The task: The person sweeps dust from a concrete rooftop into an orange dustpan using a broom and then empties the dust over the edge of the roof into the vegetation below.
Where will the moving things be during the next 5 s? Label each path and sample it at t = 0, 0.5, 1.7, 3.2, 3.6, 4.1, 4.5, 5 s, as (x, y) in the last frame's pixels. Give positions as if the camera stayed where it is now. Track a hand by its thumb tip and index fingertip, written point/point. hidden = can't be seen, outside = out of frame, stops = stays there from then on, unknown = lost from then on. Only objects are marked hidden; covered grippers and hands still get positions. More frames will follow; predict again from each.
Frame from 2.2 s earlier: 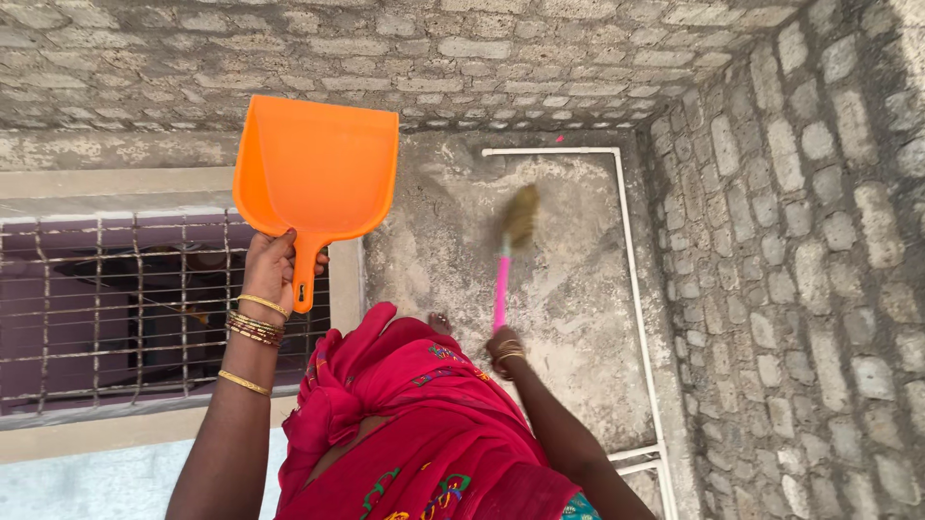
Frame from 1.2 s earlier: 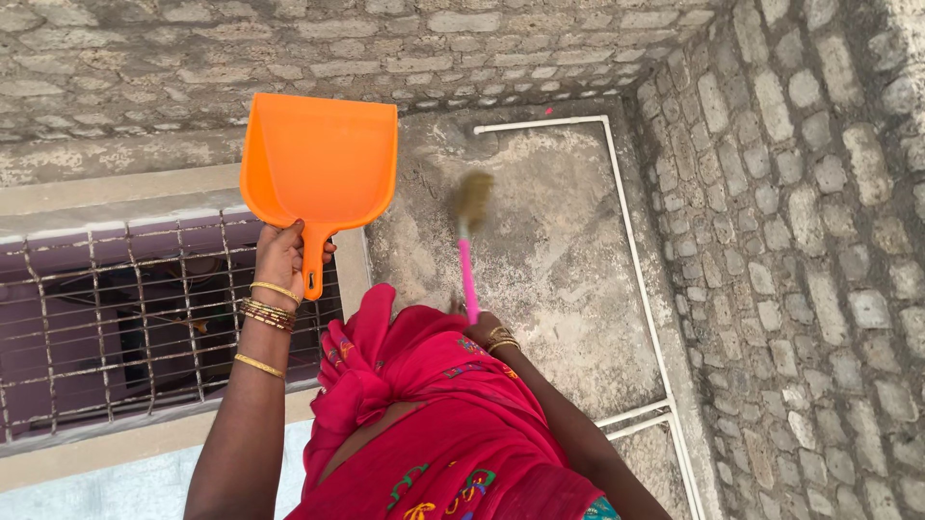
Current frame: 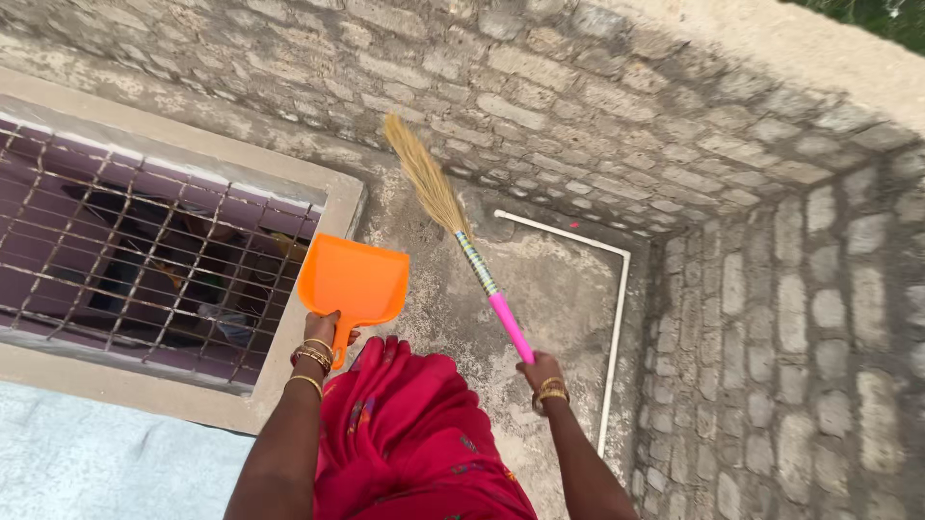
orange dustpan: (353, 283) (379, 278) (389, 259) (390, 263) (382, 272) (387, 264) (384, 265) (378, 278)
grass broom with pink handle: (484, 280) (485, 280) (489, 255) (492, 263) (470, 288) (464, 290) (498, 287) (486, 316)
left hand: (336, 302)/(341, 302) (371, 294)/(368, 289) (384, 268)/(380, 271) (380, 274)/(378, 278) (377, 277)/(377, 282) (375, 282)/(376, 288) (373, 283)/(370, 286) (365, 297)/(359, 289)
right hand: (513, 360)/(523, 359) (498, 312)/(511, 312) (506, 280)/(508, 271) (511, 295)/(514, 287) (497, 298)/(500, 297) (493, 324)/(495, 317) (517, 329)/(524, 323) (514, 345)/(517, 339)

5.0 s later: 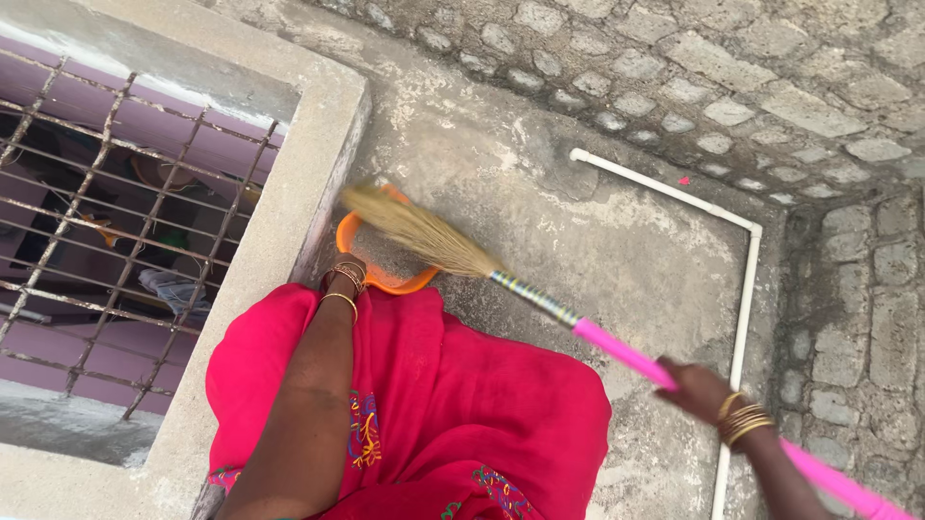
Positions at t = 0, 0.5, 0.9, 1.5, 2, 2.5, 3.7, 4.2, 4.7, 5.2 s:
orange dustpan: (387, 251) (385, 247) (389, 245) (395, 177) (330, 105) (335, 117) (343, 129) (336, 120) (376, 146) (405, 170)
grass broom with pink handle: (585, 329) (525, 307) (541, 299) (554, 302) (478, 309) (464, 313) (450, 304) (484, 291) (517, 309) (589, 324)
left hand: (364, 283)/(355, 269) (358, 266)/(342, 263) (360, 266)/(338, 261) (355, 216)/(346, 212) (290, 141)/(287, 148) (297, 162)/(300, 168) (305, 173)/(301, 176) (296, 169)/(292, 173) (333, 184)/(324, 188) (366, 199)/(364, 201)
right hand: (648, 390)/(648, 377) (602, 381)/(603, 373) (605, 381)/(607, 372) (588, 430)/(588, 423) (541, 421)/(538, 413) (540, 413)/(537, 404) (534, 407)/(526, 394) (532, 401)/(522, 387) (565, 416)/(551, 399) (626, 388)/(638, 390)

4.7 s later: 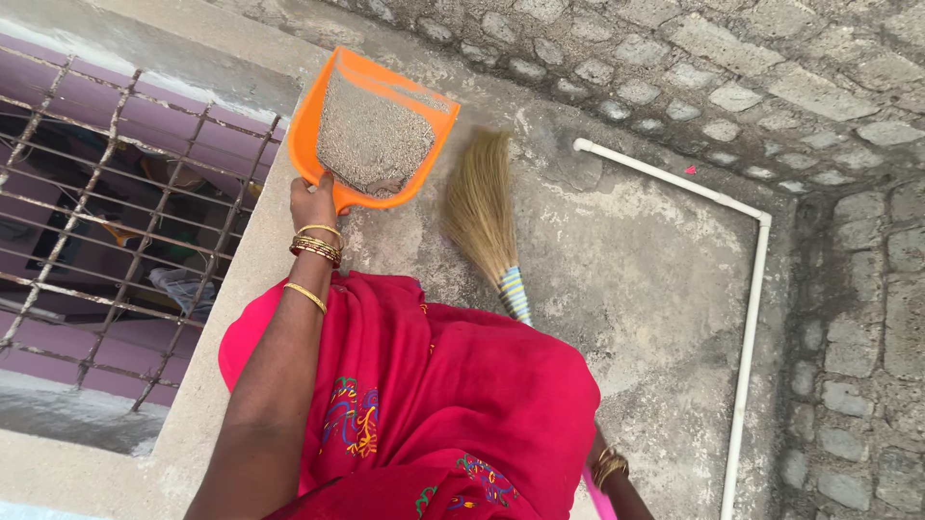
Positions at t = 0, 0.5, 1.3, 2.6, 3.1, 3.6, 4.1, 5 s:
orange dustpan: (370, 133) (400, 158) (414, 231) (410, 224) (405, 230) (405, 232) (408, 227) outside
grass broom with pink handle: (516, 296) (589, 311) (610, 277) (561, 269) (578, 278) (566, 300) (575, 284) (662, 305)
left hand: (327, 172)/(320, 177) (362, 188)/(360, 190) (383, 235)/(363, 235) (371, 237)/(367, 240) (366, 240)/(359, 241) (367, 246)/(357, 246) (377, 236)/(361, 243) outside
right hand: (566, 402)/(552, 386) (628, 374)/(639, 376) (642, 348)/(652, 342) (611, 354)/(618, 352) (627, 360)/(635, 356) (617, 384)/(623, 381) (622, 377)/(630, 372) (723, 424)/(738, 413)

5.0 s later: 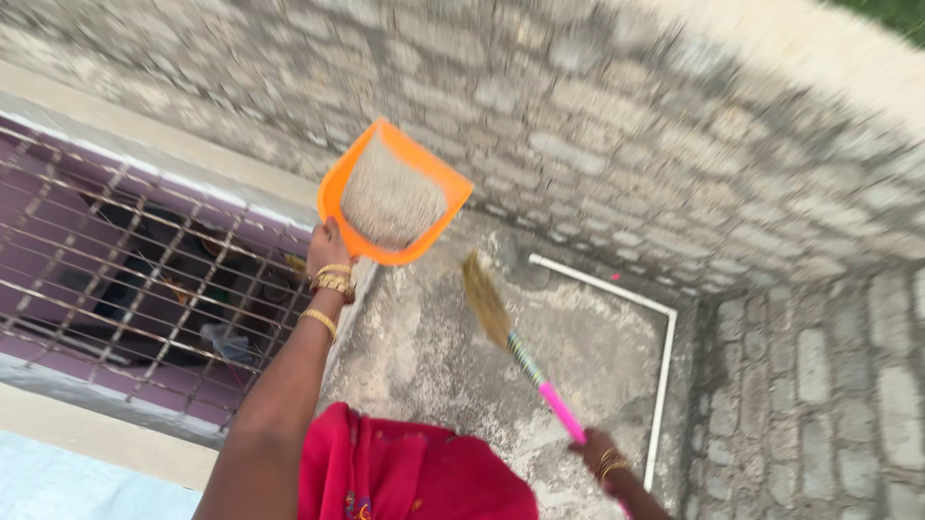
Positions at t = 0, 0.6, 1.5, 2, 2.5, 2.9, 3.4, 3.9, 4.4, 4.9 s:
orange dustpan: (390, 195) (299, 220) outside outside outside outside outside (912, 50) (878, 354) outside
grass broom with pink handle: (538, 378) (509, 395) (641, 247) (593, 206) (579, 180) (581, 178) (617, 178) (605, 320) (542, 468) outside
left hand: (333, 217)/(338, 228) (224, 251)/(229, 263) outside outside outside outside outside (810, 32)/(806, 44) (815, 295)/(805, 299) outside/(919, 503)
right hand: (559, 442)/(572, 438) (511, 459)/(515, 475) (631, 231)/(627, 243) (599, 203)/(585, 206) (584, 186)/(567, 191) (585, 176)/(568, 179) (617, 173)/(608, 176) (614, 307)/(603, 308) (582, 461)/(569, 457) outside

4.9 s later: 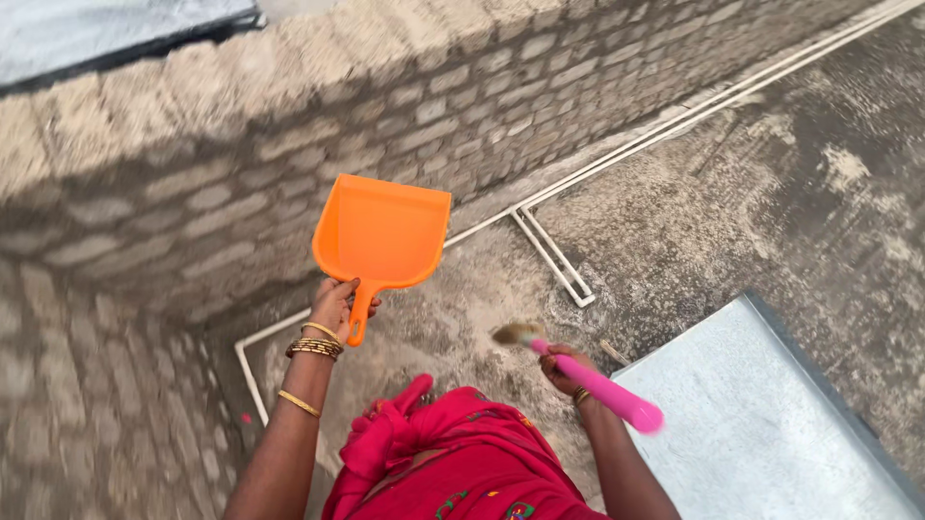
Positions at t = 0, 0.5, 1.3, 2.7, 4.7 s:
orange dustpan: (380, 235) (455, 190) (553, 101) (661, 50) (787, 62)
grass broom with pink handle: (567, 365) (557, 293) (688, 234) (720, 219) (848, 211)
left hand: (354, 279)/(357, 279) (425, 215)/(425, 218) (532, 134)/(531, 135) (629, 59)/(626, 64) (769, 73)/(765, 83)
right hand: (547, 343)/(542, 345) (552, 321)/(553, 326) (671, 256)/(674, 259) (680, 226)/(678, 233) (811, 236)/(808, 235)

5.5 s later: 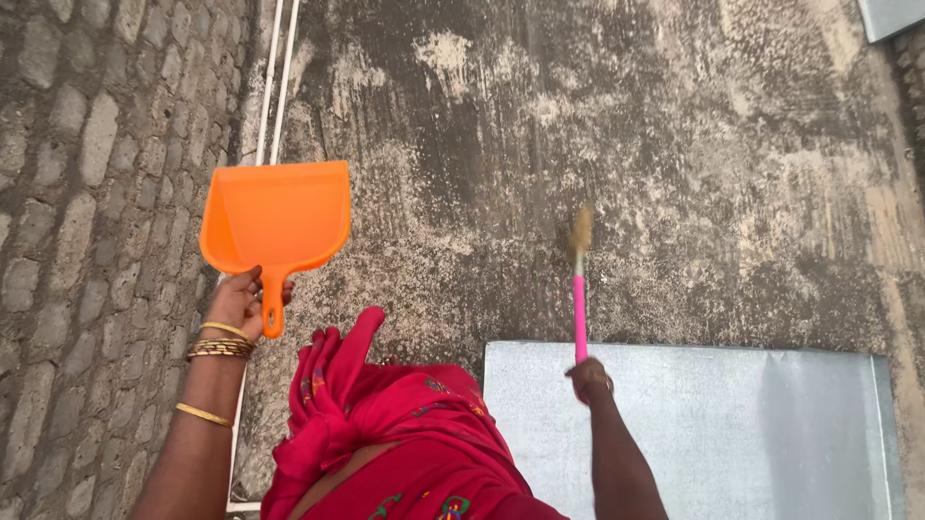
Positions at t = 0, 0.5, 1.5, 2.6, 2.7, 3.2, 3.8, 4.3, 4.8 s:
orange dustpan: (276, 221) (359, 138) (452, 84) outside outside outside outside outside outside
grass broom with pink handle: (580, 286) (445, 236) (524, 178) (537, 93) (525, 87) (694, 62) (572, 24) outside (683, 8)
left hand: (254, 268)/(268, 266) (339, 177)/(349, 179) (436, 114)/(442, 120) outside outside outside outside outside outside
right hand: (558, 366)/(570, 365) (485, 316)/(494, 309) (552, 264)/(552, 259) (575, 162)/(572, 158) (583, 155)/(582, 151) (670, 110)/(676, 115) (604, 79)/(608, 83) (718, 60)/(723, 65) (665, 55)/(663, 56)

